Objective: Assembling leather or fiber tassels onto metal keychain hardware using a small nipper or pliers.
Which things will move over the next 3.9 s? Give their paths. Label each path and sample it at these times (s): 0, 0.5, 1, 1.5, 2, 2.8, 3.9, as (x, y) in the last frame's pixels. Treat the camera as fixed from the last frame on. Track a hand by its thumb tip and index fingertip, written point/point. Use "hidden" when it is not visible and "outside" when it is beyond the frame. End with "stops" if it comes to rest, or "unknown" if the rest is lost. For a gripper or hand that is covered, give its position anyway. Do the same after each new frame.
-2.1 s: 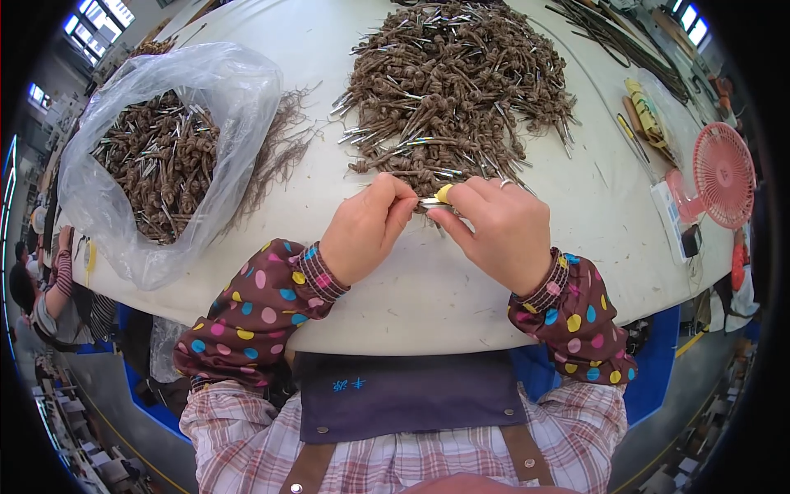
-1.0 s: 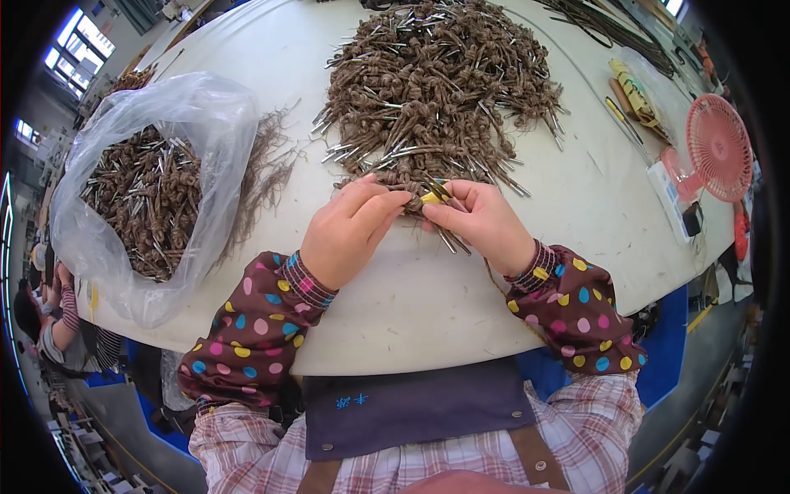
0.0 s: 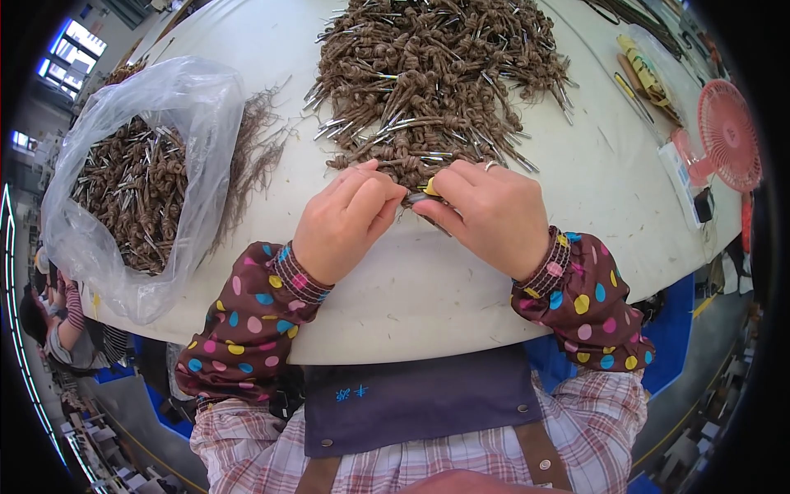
small metal thread snips: (426, 198) (456, 193) (450, 173) (437, 208) (456, 179) (445, 194) (449, 190)
left hand: (394, 194)/(391, 191) (369, 175)/(365, 167) (383, 200)/(408, 172) (397, 216)/(400, 199) (376, 177)/(379, 188) (390, 204)/(399, 185) (390, 206)/(395, 198)
right hand: (424, 208)/(452, 196) (429, 204)/(435, 180) (437, 195)/(438, 194) (433, 212)/(432, 189) (435, 191)/(434, 180) (426, 206)/(430, 175) (429, 205)/(430, 172)

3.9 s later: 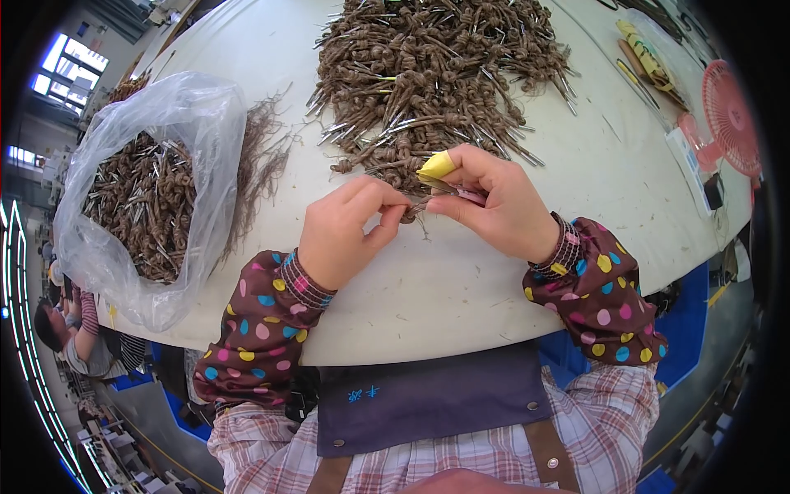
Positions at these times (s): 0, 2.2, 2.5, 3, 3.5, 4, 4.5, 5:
small metal thread snips: (452, 189) (454, 185) (452, 168) (453, 178) (449, 180) (447, 176) (447, 193) (445, 207)
brown knotted cord tassel with metal tips: (413, 209) (394, 206) (421, 206) (428, 204) (428, 209) (422, 212) (422, 218) (405, 198)
left hand: (395, 208)/(399, 199) (391, 207)/(388, 202) (393, 197)/(397, 195) (402, 219)/(413, 206) (396, 204)/(403, 192) (400, 219)/(410, 211) (408, 220)/(414, 214) (388, 203)/(392, 193)
right hand: (432, 205)/(432, 171) (425, 209)/(436, 190) (428, 188)/(420, 160) (434, 189)/(427, 161) (431, 190)/(427, 169) (427, 190)/(426, 169) (433, 196)/(432, 154) (430, 213)/(454, 193)

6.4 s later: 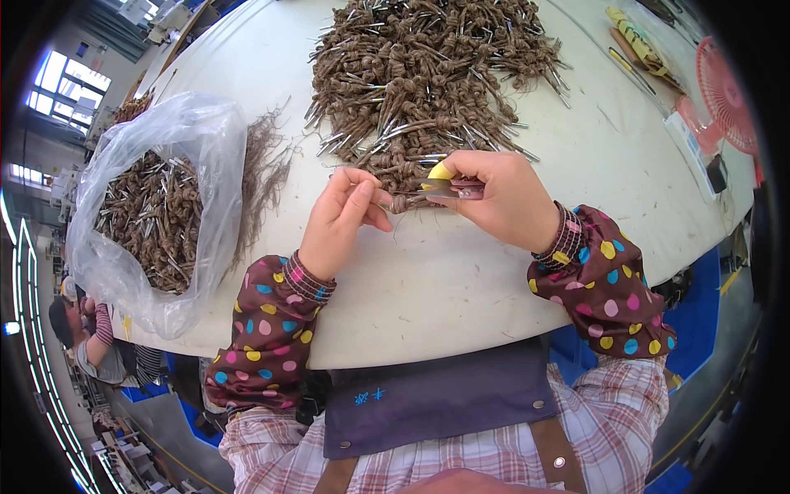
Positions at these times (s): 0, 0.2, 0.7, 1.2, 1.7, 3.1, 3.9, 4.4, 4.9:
small metal thread snips: (448, 189) (455, 170) (431, 210) (436, 198) (452, 199) (444, 187) (433, 221) (429, 204) (445, 191)
brown knotted cord tassel with metal tips: (412, 201) (423, 194) (413, 189) (426, 219) (427, 237) (399, 213) (401, 210) (398, 235) (405, 204)
left hand: (369, 188)/(374, 183) (360, 183)/(359, 162) (425, 235)/(407, 167) (401, 225)/(403, 212) (360, 189)/(357, 190) (389, 215)/(396, 215) (395, 219)/(397, 216) (392, 215)/(395, 220) (329, 180)/(319, 149)
right hand: (436, 198)/(439, 182) (435, 180)/(446, 170) (445, 199)/(433, 180) (442, 203)/(439, 183) (430, 220)/(429, 195) (424, 200)/(434, 142) (412, 237)/(436, 218) (422, 212)/(423, 178) (430, 206)/(435, 178)

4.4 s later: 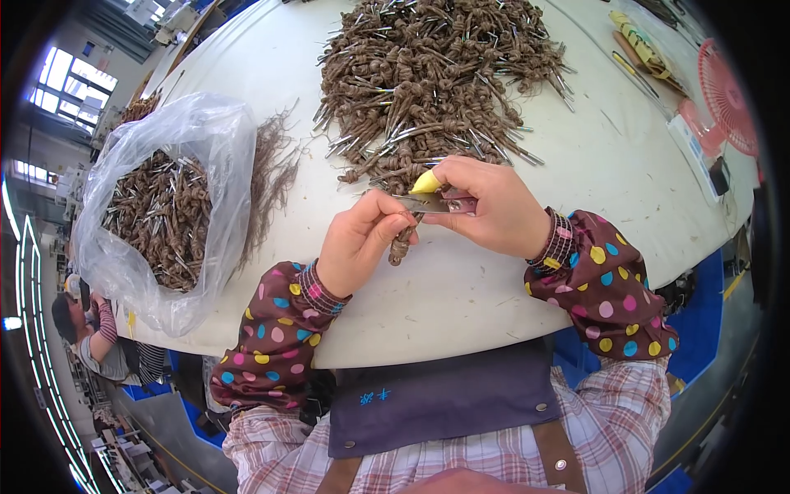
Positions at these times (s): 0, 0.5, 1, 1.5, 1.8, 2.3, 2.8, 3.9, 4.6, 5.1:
small metal thread snips: (437, 204) (452, 192) (459, 187) (458, 185) (456, 192) (475, 187) (476, 152) (466, 190) (452, 208) (435, 220)
brown knotted cord tassel with metal tips: (406, 235) (413, 204) (411, 194) (402, 189) (401, 189) (412, 192) (429, 209) (421, 228) (393, 207) (405, 206)
left hand: (400, 214)/(403, 219) (339, 179)/(329, 149) (391, 210)/(399, 185) (383, 199)/(387, 193) (338, 180)/(336, 158) (382, 203)/(390, 179) (399, 211)/(411, 188) (403, 227)/(409, 220) (388, 207)/(388, 205) (401, 215)/(399, 212)
right hand: (430, 212)/(431, 178) (438, 206)/(443, 179) (440, 193)/(453, 183) (432, 197)/(446, 182) (442, 198)/(447, 176) (446, 207)/(438, 146) (444, 174)/(437, 135) (439, 213)/(441, 189) (428, 217)/(447, 199) (421, 232)/(440, 217)

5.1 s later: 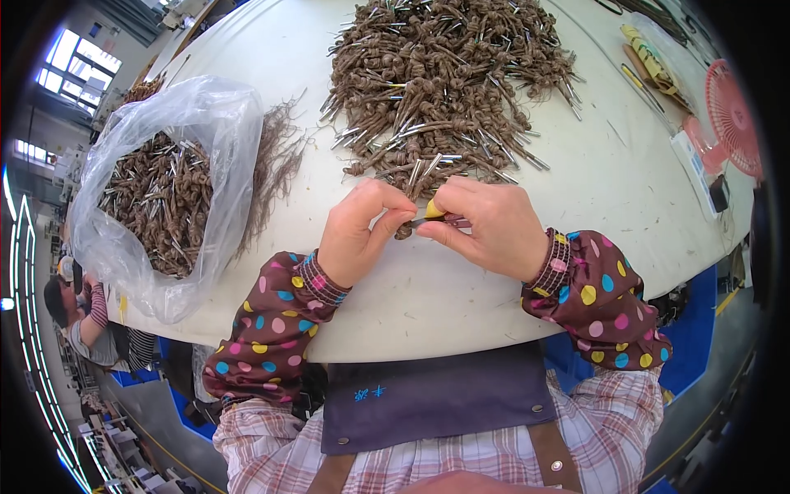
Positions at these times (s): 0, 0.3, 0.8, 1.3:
small metal thread snips: (441, 220) (442, 225) (444, 200) (464, 177)
brown knotted cord tassel with metal tips: (410, 204) (411, 207) (402, 227) (426, 192)
left hand: (405, 213)/(404, 209) (409, 215)/(407, 212) (396, 199)/(399, 202) (354, 185)/(356, 159)
right hand: (425, 231)/(445, 217) (426, 234)/(445, 220) (438, 213)/(439, 183) (448, 196)/(443, 182)

